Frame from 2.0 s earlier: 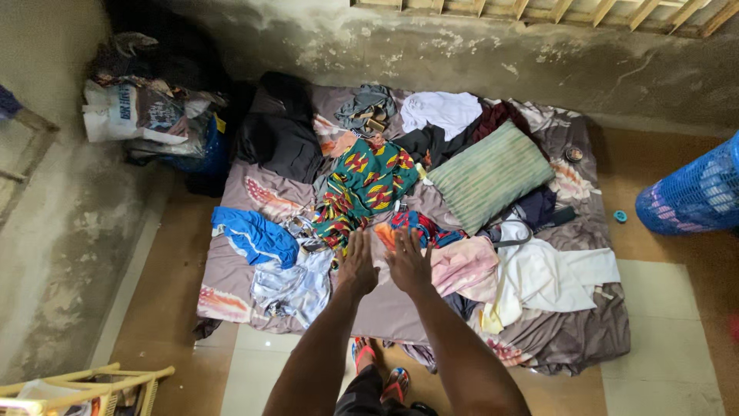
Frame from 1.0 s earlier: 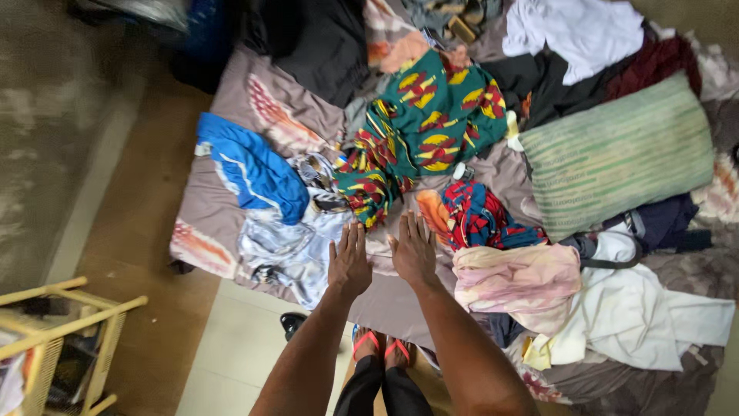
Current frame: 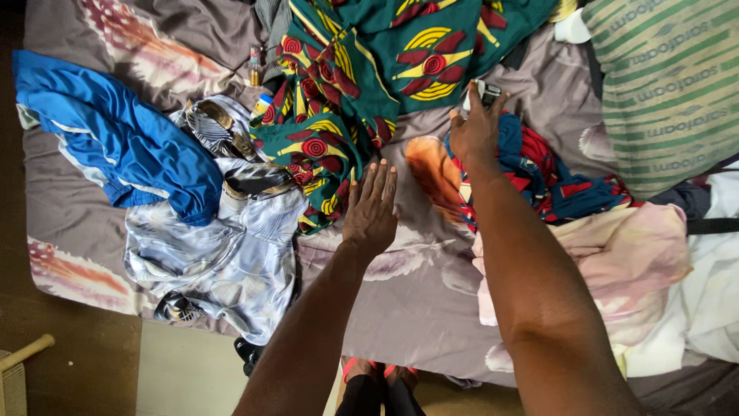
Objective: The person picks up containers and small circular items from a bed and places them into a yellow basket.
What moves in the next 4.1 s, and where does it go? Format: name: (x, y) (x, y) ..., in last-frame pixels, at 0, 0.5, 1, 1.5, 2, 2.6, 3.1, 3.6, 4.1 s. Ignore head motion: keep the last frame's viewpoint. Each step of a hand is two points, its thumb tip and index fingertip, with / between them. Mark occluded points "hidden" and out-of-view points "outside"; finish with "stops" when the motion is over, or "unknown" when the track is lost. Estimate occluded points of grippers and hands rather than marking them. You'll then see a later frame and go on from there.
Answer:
small dark jar with white lid: (483, 95) (458, 125) (400, 228) (401, 354) outside outside outside outside outside
left hand: (396, 208)/(392, 166) (402, 207)/(392, 164) (391, 239)/(378, 216) (395, 404)/(390, 360) outside outside outside outside outside
right hand: (453, 115)/(474, 81) (458, 137)/(458, 135) (410, 246)/(412, 235) (429, 403)/(416, 364) outside outside outside outside outside

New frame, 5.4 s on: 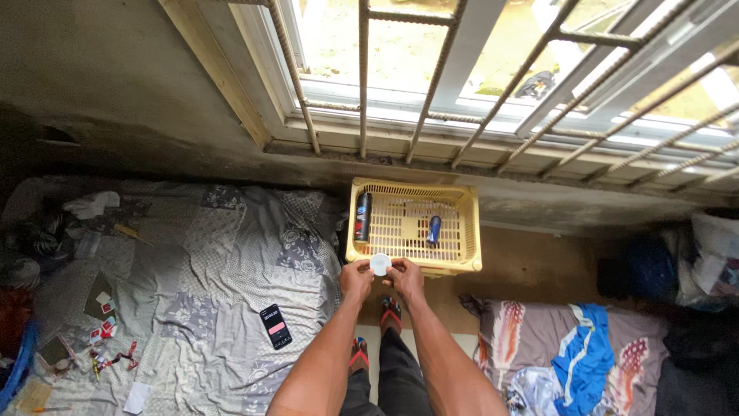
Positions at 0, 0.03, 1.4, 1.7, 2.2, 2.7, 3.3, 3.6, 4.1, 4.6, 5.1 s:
small dark jar with white lid: (380, 265) (380, 264) (370, 233) stops
black spray can: (363, 217) (363, 217) (363, 217) (363, 217) (374, 206) (367, 206) (366, 209) (371, 207) (376, 207) (362, 211) (365, 210)
left hand: (372, 270)/(370, 262) (373, 269)/(371, 260) (368, 238)/(360, 217) (369, 242)/(352, 216) (369, 234)/(352, 209) stops
right hand: (386, 267)/(386, 262) (387, 265)/(388, 261) (371, 244)/(374, 241) (370, 243)/(374, 239) (369, 222)/(385, 208) (360, 221)/(381, 202) (365, 223)/(376, 200) (366, 221)/(380, 200) (370, 219)/(386, 199) (363, 225)/(373, 206) (363, 221)/(379, 203)

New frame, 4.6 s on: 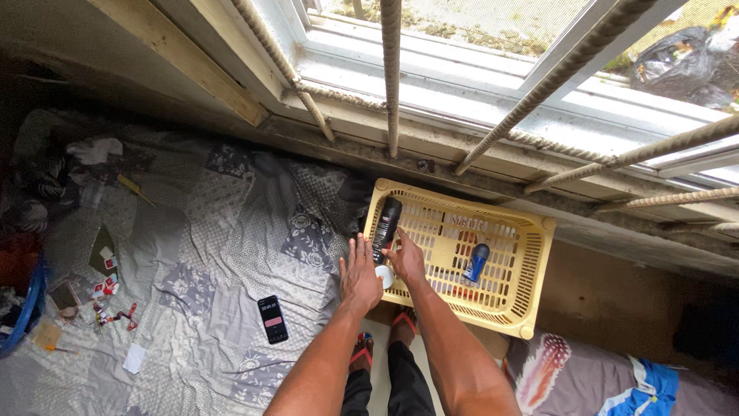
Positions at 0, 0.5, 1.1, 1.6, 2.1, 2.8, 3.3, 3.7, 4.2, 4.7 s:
left hand: (379, 277)/(365, 238) (380, 276)/(366, 238) (380, 281)/(369, 238) (388, 300)/(382, 253) (402, 343)/(413, 298) outside outside outside outside outside
right hand: (383, 254)/(401, 228) (383, 250)/(409, 225) (401, 252)/(417, 231) (417, 285)/(442, 264) (428, 355)/(463, 338) outside outside outside outside outside

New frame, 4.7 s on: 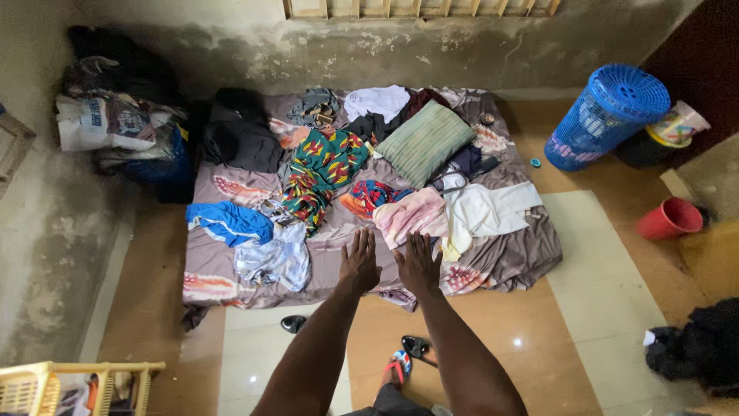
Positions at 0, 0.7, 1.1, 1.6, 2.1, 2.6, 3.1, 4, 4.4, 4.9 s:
yellow jar with cream lid: (369, 148) (369, 148) (369, 148) (369, 148) (369, 148) (369, 148) (369, 148) (350, 152) (351, 164) (336, 173)
left hand: (380, 270)/(370, 232) (380, 253)/(367, 219) (355, 237)/(341, 208) (328, 209)/(314, 181) (326, 175)/(313, 150) (327, 148)/(317, 131) (328, 146)/(324, 133) (341, 161)/(335, 148) (339, 166)/(329, 155) (334, 186)/(330, 188)
right hand: (396, 252)/(411, 233) (386, 231)/(398, 213) (361, 216)/(371, 199) (336, 193)/(344, 176) (334, 166)/(342, 148) (331, 144)/(339, 132) (339, 144)/(345, 133) (352, 152)/(350, 146) (349, 165)/(354, 159) (333, 166)/(334, 156)

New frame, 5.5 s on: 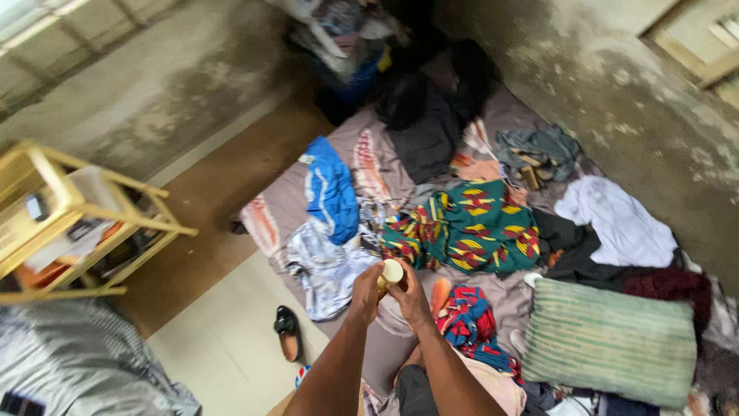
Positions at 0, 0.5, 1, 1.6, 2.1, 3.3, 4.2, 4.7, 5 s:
yellow jar with cream lid: (390, 273) (297, 324) (224, 388) outside outside outside outside outside outside
left hand: (378, 265)/(385, 264) (282, 315)/(291, 312) (207, 391)/(219, 376) outside outside outside outside outside outside
right hand: (388, 283)/(393, 261) (303, 331)/(302, 314) (229, 390)/(227, 375) outside outside outside outside outside outside/(1, 264)

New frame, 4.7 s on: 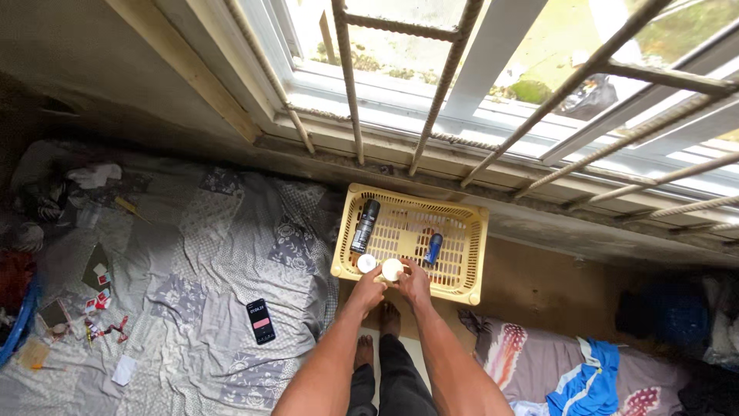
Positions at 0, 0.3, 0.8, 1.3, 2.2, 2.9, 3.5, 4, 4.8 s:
left hand: (385, 287)/(389, 266) (387, 277)/(386, 256) (385, 272)/(388, 267) (388, 262)/(377, 240) (390, 288)/(382, 245) (428, 356)/(439, 310) outside outside outside
right hand: (398, 272)/(400, 260) (398, 263)/(398, 253) (394, 265)/(396, 253) (397, 258)/(401, 248) (402, 284)/(429, 263) (439, 353)/(477, 337) outside outside outside

